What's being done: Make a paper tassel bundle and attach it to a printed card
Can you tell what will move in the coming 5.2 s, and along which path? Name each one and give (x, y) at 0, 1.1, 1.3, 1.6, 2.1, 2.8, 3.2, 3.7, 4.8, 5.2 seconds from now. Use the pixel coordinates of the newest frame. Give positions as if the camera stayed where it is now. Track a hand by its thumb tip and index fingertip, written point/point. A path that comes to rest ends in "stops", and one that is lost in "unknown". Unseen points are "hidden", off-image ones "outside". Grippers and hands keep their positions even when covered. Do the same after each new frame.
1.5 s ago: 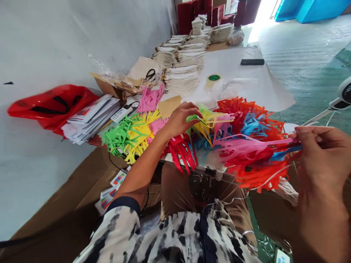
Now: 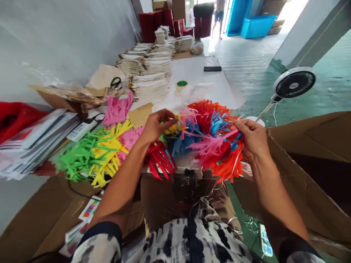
multicolored tassel bundle on white string: (222, 153) (223, 155) (223, 156) (222, 157) (221, 157) (217, 159) stops
yellow paper tassel: (173, 129) (178, 129) (178, 135) (171, 129) (173, 130) (198, 141) (199, 141) (198, 144) (196, 145) (194, 143)
left hand: (178, 121)/(175, 120) (186, 127)/(187, 126) (183, 129)/(184, 129) (174, 122)/(178, 120) (177, 116)/(185, 112) (216, 129)/(215, 125) (217, 129)/(216, 126) (215, 128)/(212, 126) (213, 137)/(205, 132) (207, 126)/(203, 128)
right hand: (234, 121)/(235, 124) (231, 123)/(234, 125) (230, 123)/(232, 126) (230, 124)/(232, 126) (227, 123)/(229, 127) (216, 126)/(215, 127) (217, 127)/(215, 131) (215, 127)/(214, 131) (211, 130)/(209, 131) (210, 128)/(209, 133)

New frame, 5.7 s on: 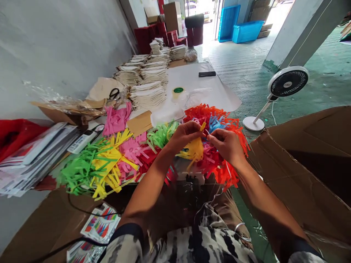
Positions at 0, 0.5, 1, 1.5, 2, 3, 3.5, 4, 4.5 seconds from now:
yellow paper tassel: (195, 148) (196, 150) (194, 153) (193, 155) (196, 155) (200, 144) (198, 145) (195, 151) hidden
light green paper tassel: hidden hidden hidden hidden hidden (170, 137) (155, 140) (178, 131) (202, 148)
left hand: (206, 134)/(202, 132) (210, 139)/(205, 136) (208, 141)/(204, 133) (212, 141)/(204, 132) (208, 140)/(209, 139) (166, 145)/(172, 151) (157, 130)/(157, 127) (190, 124)/(190, 119) (214, 135)/(211, 133)
right hand: (207, 136)/(208, 141) (207, 138)/(209, 144) (205, 139)/(208, 135) (207, 139)/(206, 139) (221, 126)/(219, 129) (232, 122)/(235, 125) (231, 123)/(233, 125) (218, 128)/(218, 131) (214, 129)/(213, 132)

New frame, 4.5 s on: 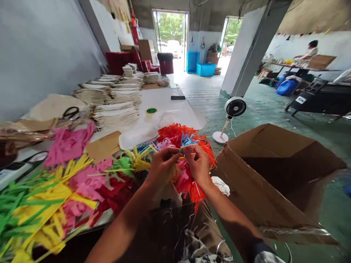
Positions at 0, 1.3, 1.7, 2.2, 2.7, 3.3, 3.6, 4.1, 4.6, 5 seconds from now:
light green paper tassel: (173, 168) (173, 173) (172, 174) (170, 175) (171, 178) (167, 181) (167, 179) (166, 177) (165, 182) (164, 182)
left hand: (183, 155)/(181, 152) (181, 155)/(178, 153) (177, 155)/(177, 154) (176, 155)/(177, 155) (174, 154)/(175, 150) (179, 161)/(175, 157) (176, 162)/(171, 159) (171, 160)/(168, 155) (177, 154)/(174, 154) (176, 153)/(174, 149)
right hand: (183, 148)/(183, 152) (180, 152)/(178, 153) (180, 152)/(180, 153) (178, 153)/(179, 154) (178, 153)/(180, 155) (179, 155)/(179, 156) (175, 155)/(177, 156) (173, 156)/(175, 159) (176, 156)/(178, 159) (176, 156)/(178, 158)

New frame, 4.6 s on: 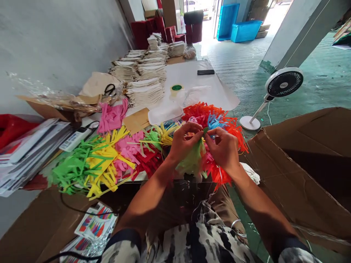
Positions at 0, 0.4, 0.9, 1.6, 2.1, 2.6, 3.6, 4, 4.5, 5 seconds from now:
multicolored tassel bundle on white string: (215, 168) (214, 168) (215, 168) (220, 169) (220, 172) (226, 181) (226, 177) (219, 173) stops
light green paper tassel: (191, 158) (191, 158) (191, 159) (192, 167) (194, 173) (207, 183) (202, 174) (197, 173) (196, 175) (196, 176)
orange paper tassel: hidden hidden hidden hidden hidden (231, 134) (216, 123) (206, 147) stops
left hand: (207, 132)/(202, 132) (206, 131)/(203, 127) (203, 128)/(200, 129) (217, 145)/(213, 137) (223, 163)/(214, 164) (219, 144)/(220, 147) (209, 99)/(213, 102) (220, 124)/(219, 129) (220, 128)/(220, 131) (220, 130)/(221, 133)
right hand: (204, 134)/(205, 138) (204, 135)/(205, 137) (203, 135)/(206, 138) (219, 126)/(217, 132) (230, 133)/(229, 137) (258, 160)/(254, 166) (245, 137)/(244, 143) (229, 125)/(228, 130) (223, 126)/(222, 130) (222, 128)/(222, 131)

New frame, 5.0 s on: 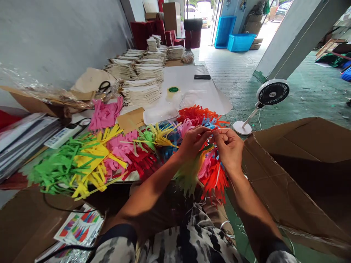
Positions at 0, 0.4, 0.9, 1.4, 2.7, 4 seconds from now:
yellow paper tassel: hidden hidden (201, 161) (199, 163) stops
left hand: (212, 132)/(213, 135) (212, 135)/(213, 135) (210, 135)/(210, 135) (207, 134)/(209, 131) (204, 133)/(203, 135) (203, 135)/(204, 134)
right hand: (214, 130)/(214, 134) (213, 131)/(213, 134) (212, 130)/(212, 135) (210, 131)/(210, 138) (206, 134)/(207, 138) (205, 136)/(207, 144)

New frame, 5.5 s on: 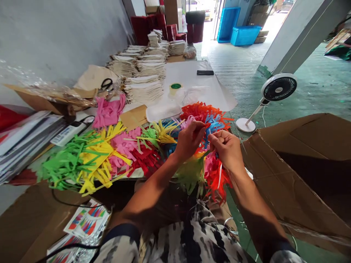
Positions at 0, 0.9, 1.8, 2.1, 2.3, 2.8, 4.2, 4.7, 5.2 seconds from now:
multicolored tassel bundle on white string: (211, 174) (212, 174) (215, 175) (218, 172) (227, 173) (231, 169) (221, 168) stops
light green paper tassel: (191, 173) (191, 174) (194, 177) (198, 174) (212, 180) (222, 177) (214, 177) stops
orange paper tassel: (197, 147) (194, 152) (198, 158) (204, 155) (209, 159) (207, 165) (201, 165) stops
blue paper tassel: hidden hidden hidden hidden (214, 128) (214, 128) (217, 142) stops
left hand: (206, 129)/(205, 128) (211, 133)/(206, 134) (215, 134)/(214, 135) (224, 147)/(220, 145) (232, 160)/(229, 157) (210, 141)/(212, 143) (228, 133)/(225, 132) (226, 129)/(220, 129) (221, 133)/(219, 131)
right hand: (208, 134)/(210, 141) (208, 136)/(211, 143) (211, 137)/(212, 139) (233, 127)/(231, 132) (246, 125)/(245, 130) (252, 127)/(250, 131) (230, 129)/(228, 135) (223, 131)/(223, 139) (220, 133)/(222, 141)

